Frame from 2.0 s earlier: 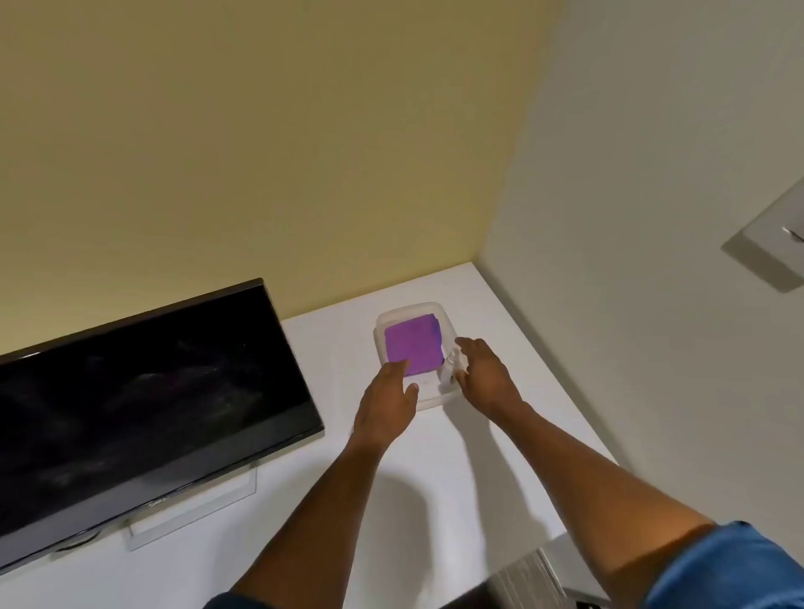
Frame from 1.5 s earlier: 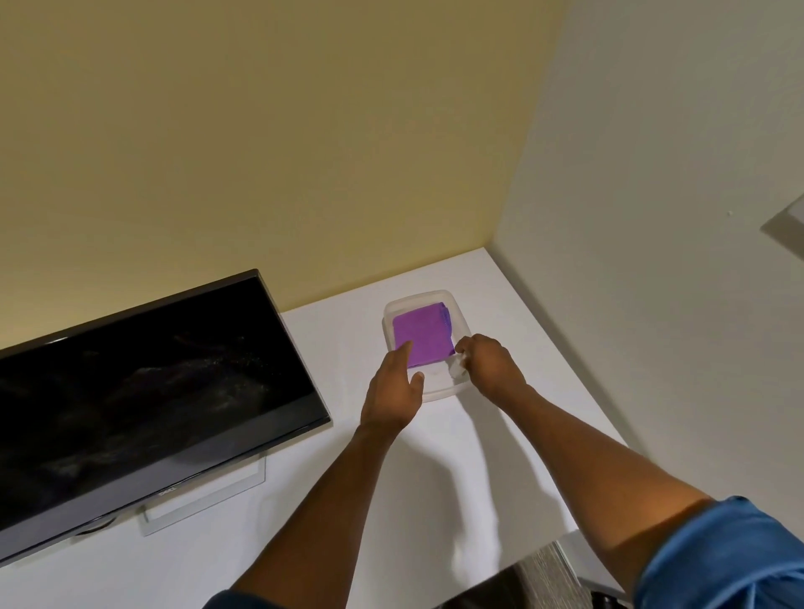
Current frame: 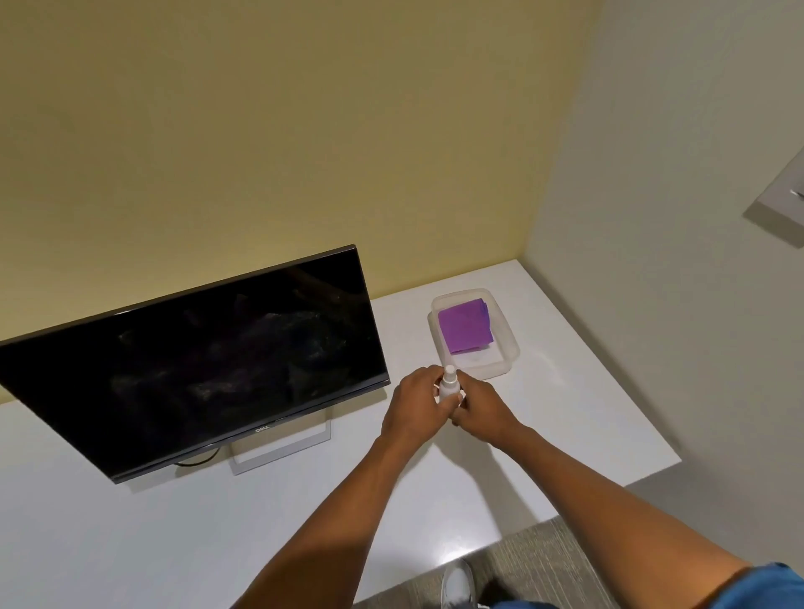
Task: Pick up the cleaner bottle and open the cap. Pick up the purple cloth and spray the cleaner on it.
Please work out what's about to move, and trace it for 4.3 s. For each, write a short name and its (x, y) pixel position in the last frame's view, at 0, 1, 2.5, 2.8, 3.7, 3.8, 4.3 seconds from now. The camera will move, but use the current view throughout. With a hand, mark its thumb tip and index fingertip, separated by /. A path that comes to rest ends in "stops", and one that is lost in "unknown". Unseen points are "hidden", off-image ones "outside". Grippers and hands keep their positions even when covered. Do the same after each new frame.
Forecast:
small white spray bottle: (448, 389) (453, 425) (514, 412) (522, 415) (529, 390) (535, 391) (554, 397)
left hand: (458, 391)/(450, 383) (451, 404)/(438, 405) (430, 455)/(427, 443) (432, 432)/(427, 426) (471, 349)/(468, 322) (470, 342)/(467, 309) (473, 354)/(473, 315)
right hand: (445, 407)/(436, 390) (443, 422)/(451, 426) (506, 422)/(511, 413) (511, 425)/(518, 414) (513, 400)/(524, 387) (517, 399)/(529, 385) (537, 404)/(548, 390)

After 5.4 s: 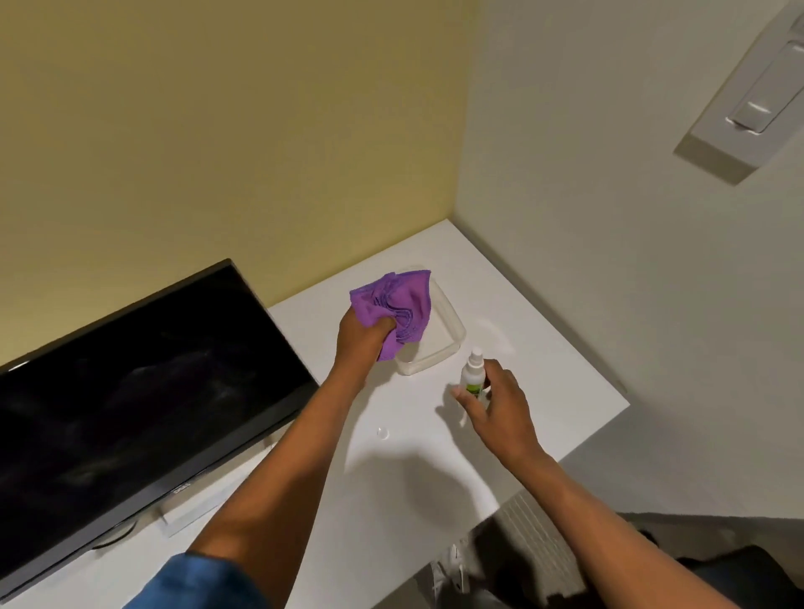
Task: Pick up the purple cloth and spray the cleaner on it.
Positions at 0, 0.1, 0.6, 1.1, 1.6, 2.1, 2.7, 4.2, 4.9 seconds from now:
small white spray bottle: (474, 377) (469, 377) (351, 468) (277, 540) (282, 530) (287, 522) (304, 514) (416, 406) (418, 413)
purple cloth: (394, 308) (385, 327) (314, 449) (269, 486) (261, 494) (258, 494) (281, 495) (350, 446) (315, 476)
left hand: (392, 321)/(391, 304) (382, 340)/(382, 327) (303, 447)/(326, 434) (274, 500)/(277, 480) (254, 510)/(256, 490) (254, 507)/(252, 487) (279, 508)/(278, 487) (348, 445)/(338, 436) (306, 483)/(304, 467)
right hand: (455, 387)/(472, 383) (447, 391)/(464, 390) (326, 504)/(337, 481) (253, 580)/(259, 555) (279, 556)/(224, 494) (286, 552)/(246, 499) (305, 542)/(270, 489) (414, 415)/(408, 409) (425, 430)/(446, 390)

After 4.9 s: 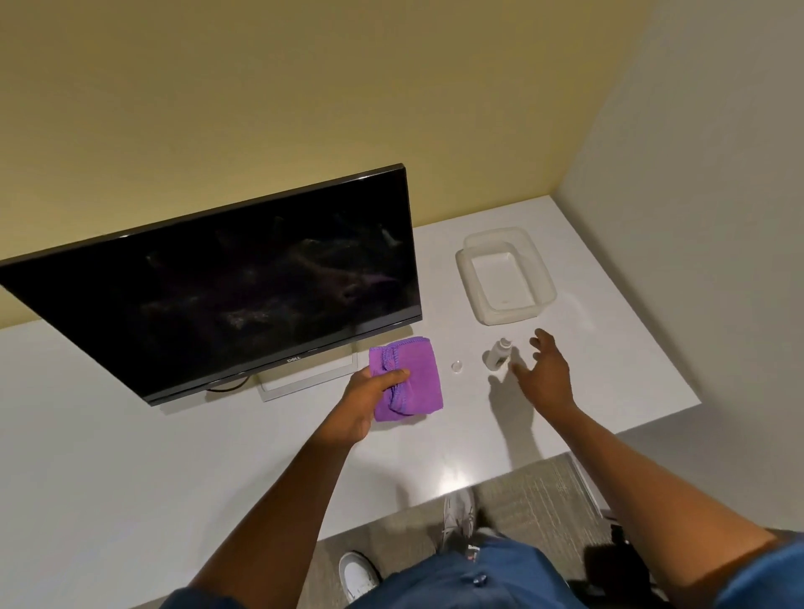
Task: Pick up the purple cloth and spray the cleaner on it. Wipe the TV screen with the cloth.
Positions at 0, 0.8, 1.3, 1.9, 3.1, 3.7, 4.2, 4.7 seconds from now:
purple cloth: (407, 378) (319, 415) (309, 356) (321, 247) (88, 288) (193, 371) (146, 330) (174, 289)
left hand: (407, 376)/(400, 368) (317, 414)/(322, 399) (302, 365)/(306, 356) (90, 297)/(60, 255) (7, 285)/(36, 241) (2, 299)/(27, 244) outside/(22, 246) (15, 290)/(35, 247)
right hand: (510, 366)/(535, 339) (313, 434)/(325, 406) (303, 370)/(313, 346) (320, 262)/(340, 233) (123, 338)/(73, 279) (180, 400)/(201, 374) (122, 314)/(163, 310) (164, 303)/(192, 285)

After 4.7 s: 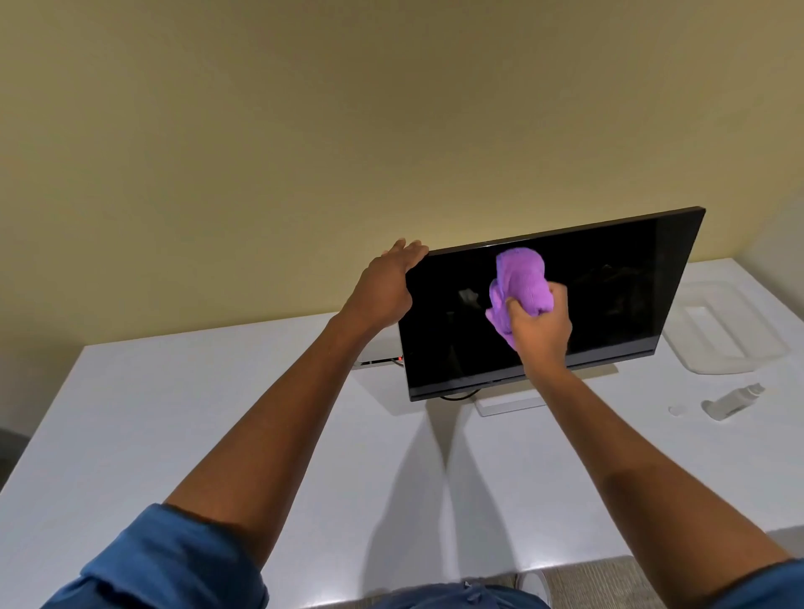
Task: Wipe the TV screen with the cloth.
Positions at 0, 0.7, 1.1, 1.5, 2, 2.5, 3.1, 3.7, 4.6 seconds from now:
purple cloth: (519, 291) (540, 303) (509, 275) (587, 273) (539, 273) (568, 264) (685, 244) (554, 316) (663, 323)
left hand: (408, 278)/(424, 248) (396, 287)/(422, 245) (397, 288)/(422, 248) (404, 282)/(425, 245) (446, 281)/(462, 236) (484, 273)/(497, 228) (507, 269)/(518, 223) (506, 275)/(521, 226) (513, 271)/(526, 227)
right hand: (511, 301)/(533, 290) (499, 309)/(554, 293) (484, 299)/(511, 265) (572, 298)/(598, 262) (520, 303)/(535, 265) (562, 296)/(569, 257) (665, 278)/(682, 239) (590, 350)/(565, 323) (669, 352)/(664, 324)

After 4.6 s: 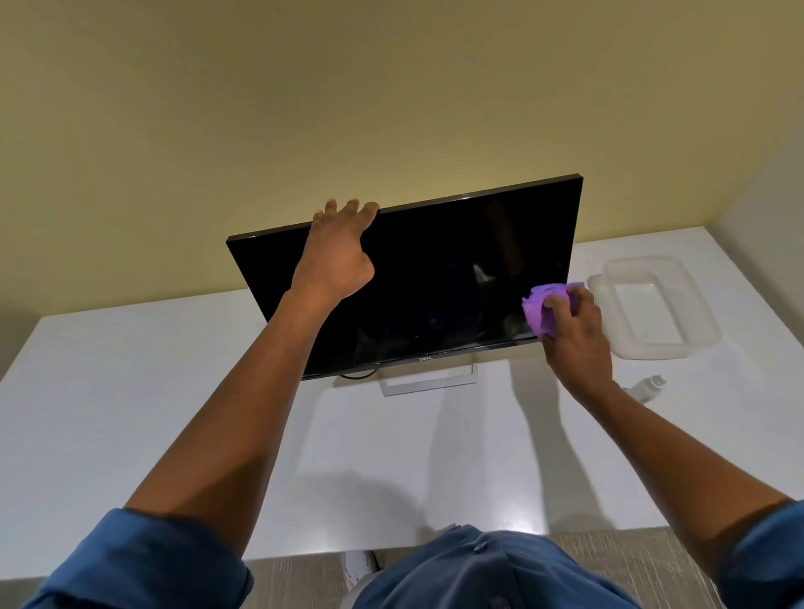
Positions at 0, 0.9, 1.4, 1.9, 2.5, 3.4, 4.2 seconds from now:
purple cloth: (550, 308) (402, 352) (525, 341) (440, 358) (408, 367) (321, 377) (401, 369)
left hand: (347, 255)/(370, 205) (349, 262)/(369, 207) (347, 262)/(370, 205) (344, 262)/(368, 204) (327, 263)/(355, 208) (231, 264)/(237, 224) (226, 280)/(239, 229)
right hand: (555, 340)/(549, 309) (437, 389)/(410, 362) (549, 367)/(535, 343) (452, 385)/(444, 367) (428, 387)/(422, 368) (331, 399)/(330, 381) (402, 395)/(409, 371)

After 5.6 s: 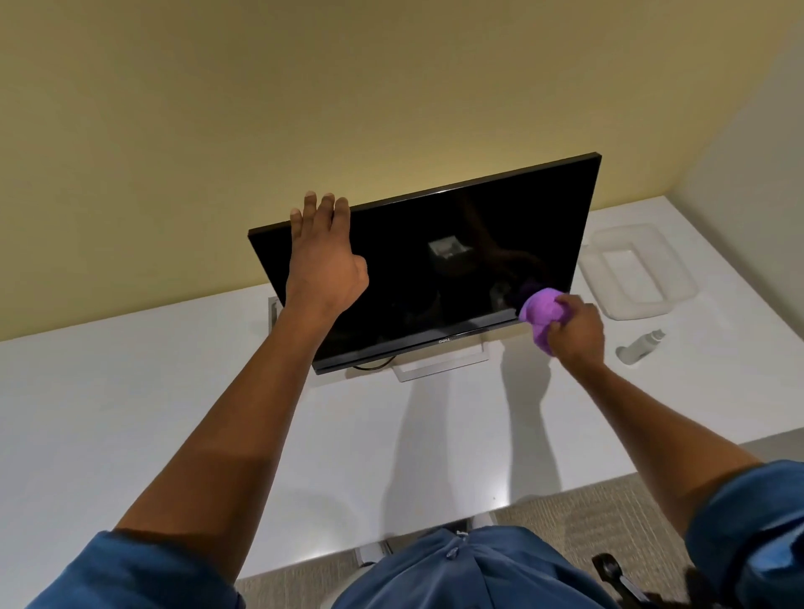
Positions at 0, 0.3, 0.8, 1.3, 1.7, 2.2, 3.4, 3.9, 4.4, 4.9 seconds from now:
purple cloth: (544, 315) (552, 289) (403, 341) (326, 240) (271, 271) (308, 339) (413, 311) (330, 290) (347, 226) (459, 203)
left hand: (346, 257)/(339, 204) (348, 252)/(348, 200) (333, 241)/(332, 201) (233, 229)/(259, 222) (202, 269)/(272, 262) (257, 322)/(303, 325) (253, 293)/(281, 283) (235, 260)/(272, 248) (287, 231)/(275, 215) (391, 244)/(362, 194)
right hand: (556, 327)/(557, 305) (544, 294)/(564, 286) (397, 333)/(421, 340) (314, 253)/(341, 222) (279, 299)/(282, 258) (310, 361)/(317, 332) (418, 334)/(423, 306) (337, 311)/(337, 277) (353, 249)/(359, 213) (465, 226)/(481, 190)

